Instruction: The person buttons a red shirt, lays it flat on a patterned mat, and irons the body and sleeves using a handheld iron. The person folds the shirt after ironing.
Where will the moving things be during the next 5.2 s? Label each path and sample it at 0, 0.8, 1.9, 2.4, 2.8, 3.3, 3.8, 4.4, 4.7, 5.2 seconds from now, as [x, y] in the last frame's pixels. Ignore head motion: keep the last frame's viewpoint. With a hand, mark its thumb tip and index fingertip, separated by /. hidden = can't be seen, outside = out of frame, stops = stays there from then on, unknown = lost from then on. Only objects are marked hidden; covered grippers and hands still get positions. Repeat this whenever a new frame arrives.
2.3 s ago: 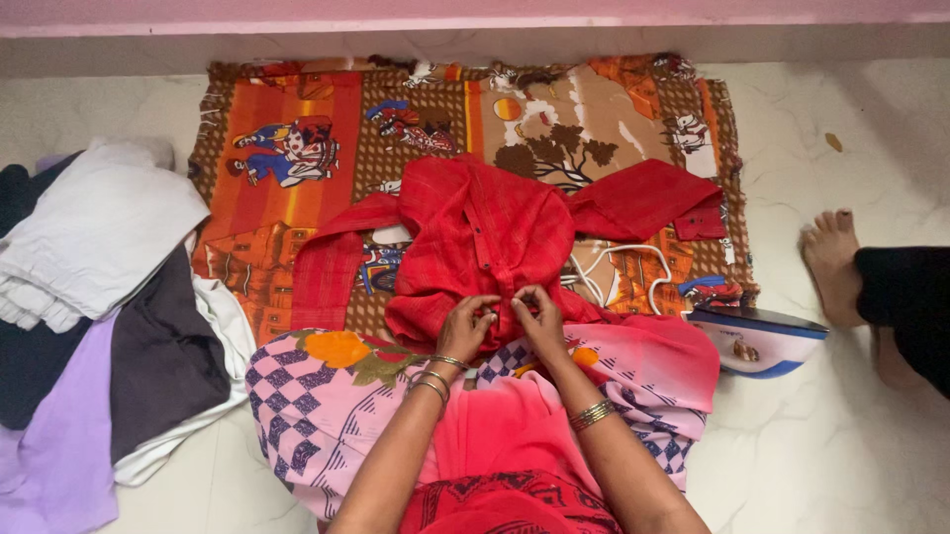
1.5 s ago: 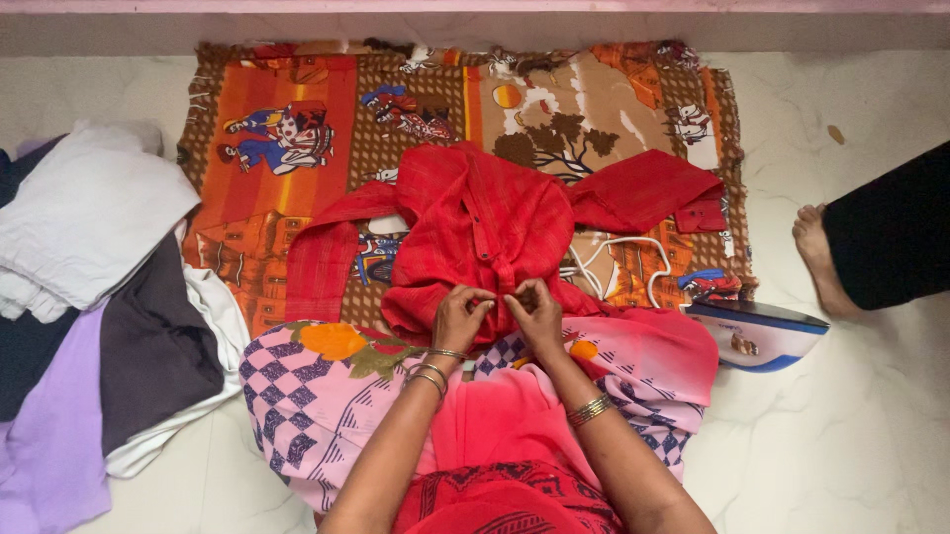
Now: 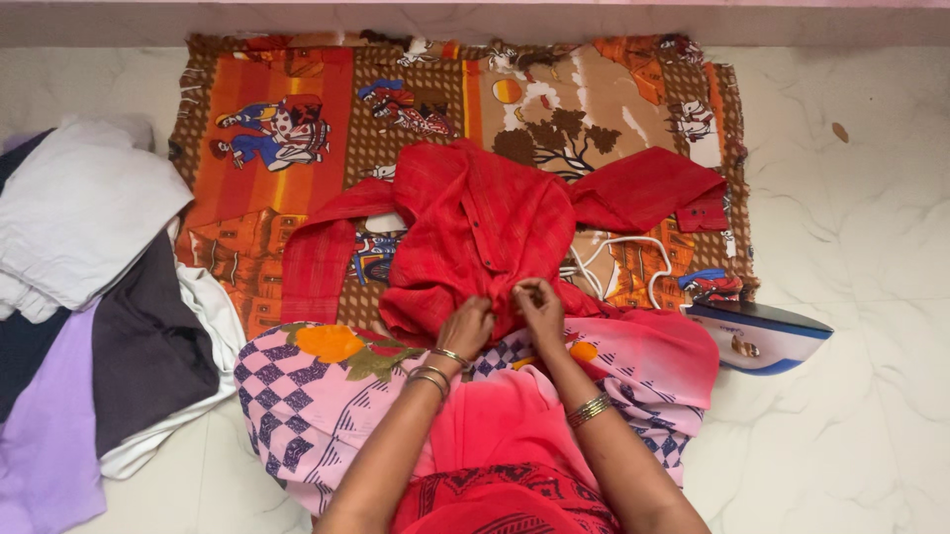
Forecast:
red long-sleeved shirt: [482, 231] [491, 243] [487, 249] [486, 249] [486, 248] [485, 250] [485, 252] [483, 252] [485, 244] [487, 245]
left hand: [486, 317]/[487, 311] [492, 309]/[491, 297] [489, 305]/[488, 298] [486, 301]/[485, 298] [484, 306]/[488, 299] [487, 300]/[484, 297] [492, 304]/[490, 301] [484, 295]/[484, 289] stops
right hand: [518, 290]/[519, 286] [511, 300]/[507, 295] [502, 303]/[502, 297] [496, 309]/[496, 304] [503, 306]/[505, 300] [501, 306]/[502, 299] [501, 311]/[505, 301] [532, 281]/[532, 281] [532, 287]/[541, 262] [510, 310]/[532, 286]

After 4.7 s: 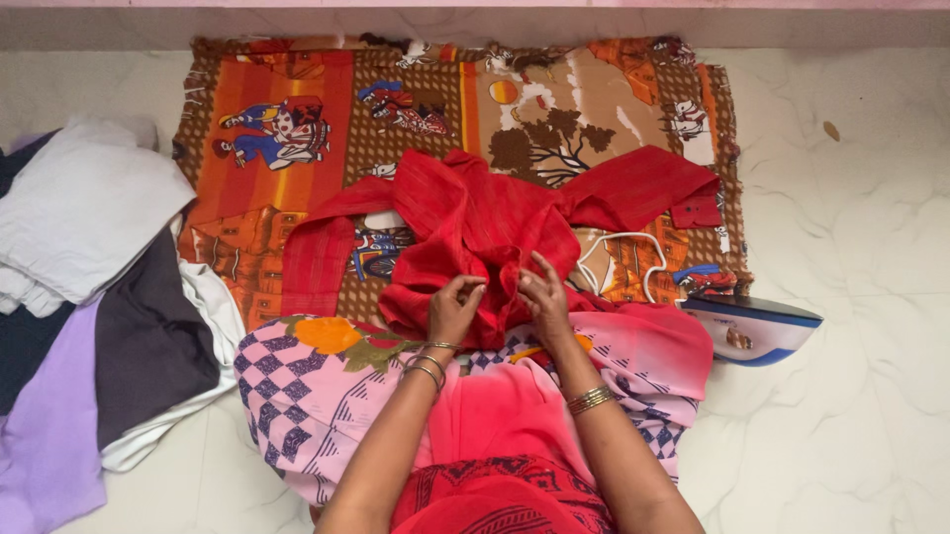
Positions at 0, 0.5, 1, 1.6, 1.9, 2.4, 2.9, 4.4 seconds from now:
left hand: [482, 287]/[481, 281] [486, 292]/[485, 284] [491, 298]/[490, 292] [492, 300]/[492, 295] [489, 297]/[490, 292] [495, 304]/[491, 299] [487, 297]/[483, 287] [487, 303]/[485, 291]
right hand: [527, 284]/[536, 260] [506, 307]/[527, 284] [516, 297]/[520, 292] [505, 302]/[509, 297] [503, 305]/[503, 300] [497, 307]/[504, 304] stops

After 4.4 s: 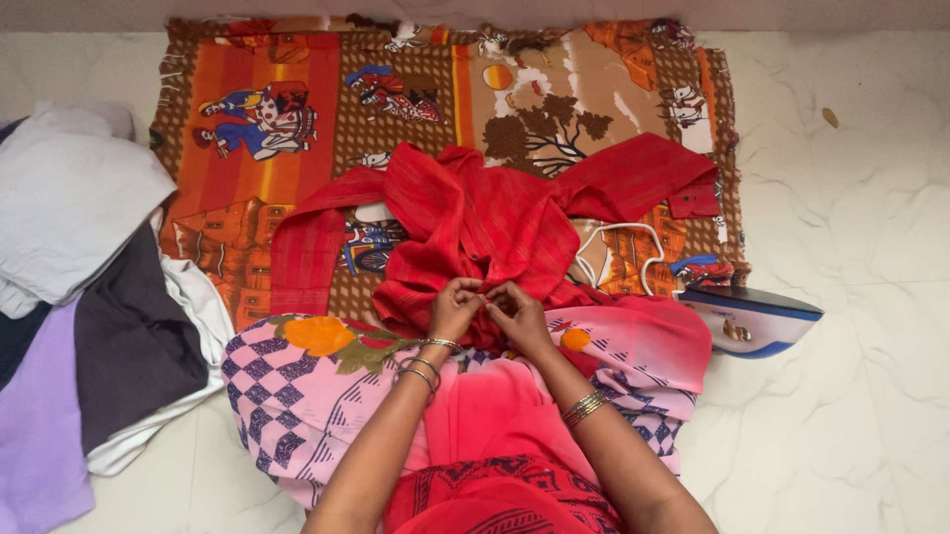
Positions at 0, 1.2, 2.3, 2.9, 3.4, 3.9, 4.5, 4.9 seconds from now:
left hand: [482, 297]/[479, 284] [482, 292]/[481, 281] [502, 333]/[498, 330] [489, 305]/[478, 278] [486, 297]/[485, 290] [487, 297]/[486, 289] [483, 297]/[483, 292] [462, 282]/[463, 267]
right hand: [488, 306]/[492, 298] [488, 304]/[495, 295] [494, 302]/[504, 273] [494, 295]/[495, 292] [494, 295]/[495, 291] [498, 296]/[496, 291] [495, 300]/[503, 292] [542, 275]/[543, 265]

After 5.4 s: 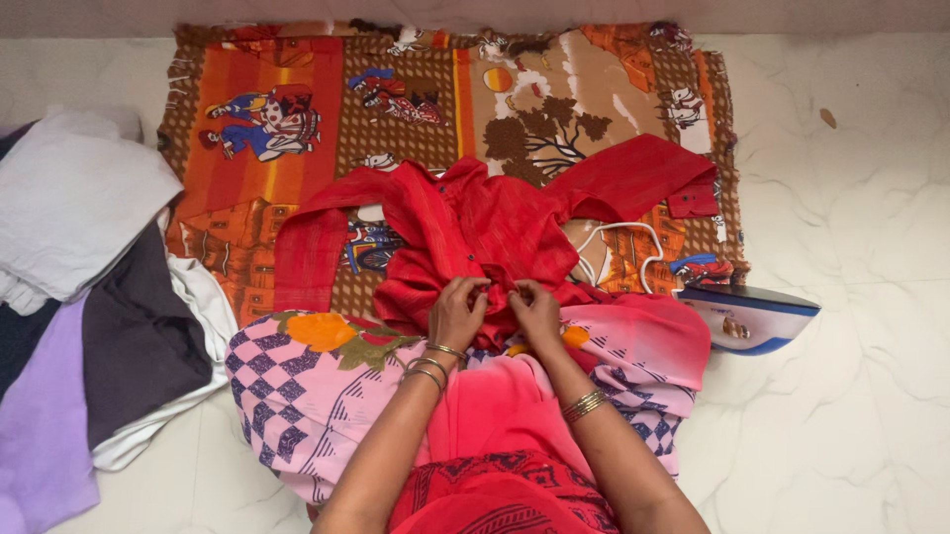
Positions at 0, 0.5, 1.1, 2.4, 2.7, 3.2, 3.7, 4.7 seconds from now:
left hand: [484, 293]/[485, 280] [491, 296]/[489, 286] [486, 292]/[485, 288] [484, 287]/[480, 292] [489, 293]/[490, 289] [464, 277]/[460, 267] [467, 299]/[456, 286] [474, 286]/[469, 281]
right hand: [509, 292]/[514, 283] [505, 292]/[504, 281] [497, 299]/[497, 291] [496, 298]/[501, 291] [496, 300]/[501, 292] [497, 311]/[495, 306] [471, 287]/[478, 264] [493, 286]/[497, 281]

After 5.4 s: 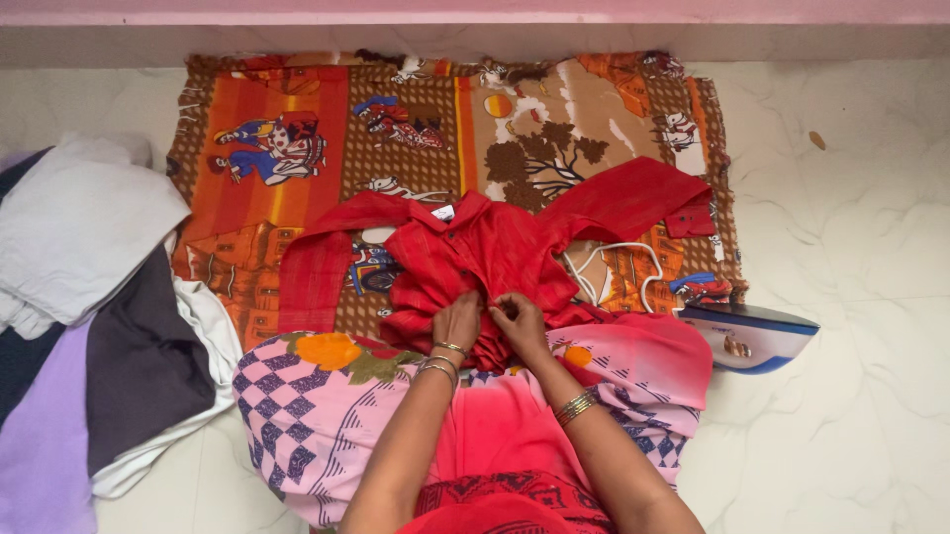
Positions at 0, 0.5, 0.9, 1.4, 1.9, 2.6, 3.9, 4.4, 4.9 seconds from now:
left hand: [476, 308]/[473, 303] [482, 307]/[482, 301] [479, 314]/[474, 301] [475, 312]/[472, 299] [479, 306]/[476, 300] [517, 368]/[511, 361] [483, 317]/[479, 312] [482, 309]/[480, 296] [476, 305]/[477, 295]

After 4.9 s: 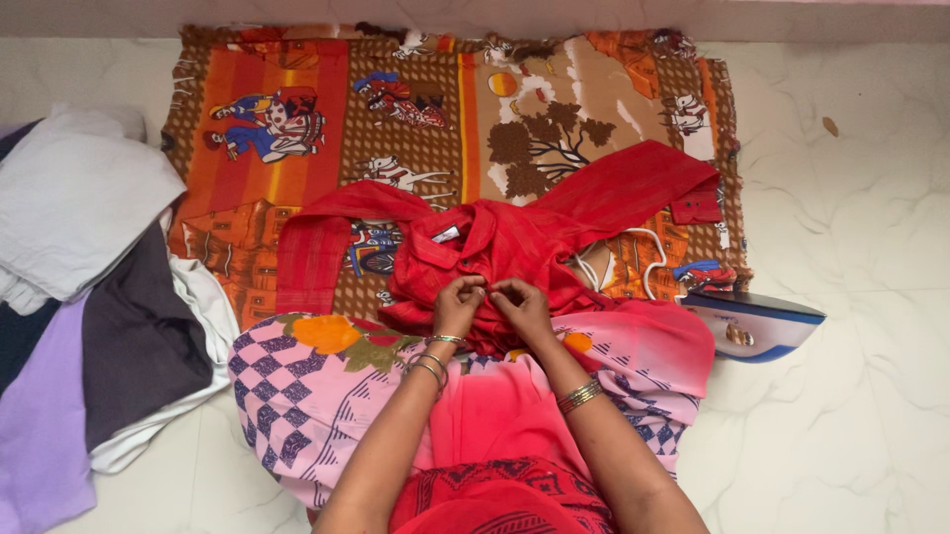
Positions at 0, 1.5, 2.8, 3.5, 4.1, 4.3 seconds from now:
red long-sleeved shirt: [485, 263] [488, 269] [423, 226] [221, 273] [454, 218] [454, 243]
left hand: [481, 291]/[482, 280] [475, 289]/[467, 276] [419, 268]/[424, 277] outside [218, 202]/[219, 195] [358, 244]/[358, 240]
right hand: [495, 295]/[495, 289] [503, 296]/[507, 286] [417, 313]/[411, 286] [507, 320]/[496, 305] [762, 197]/[732, 167] [648, 255]/[640, 241]

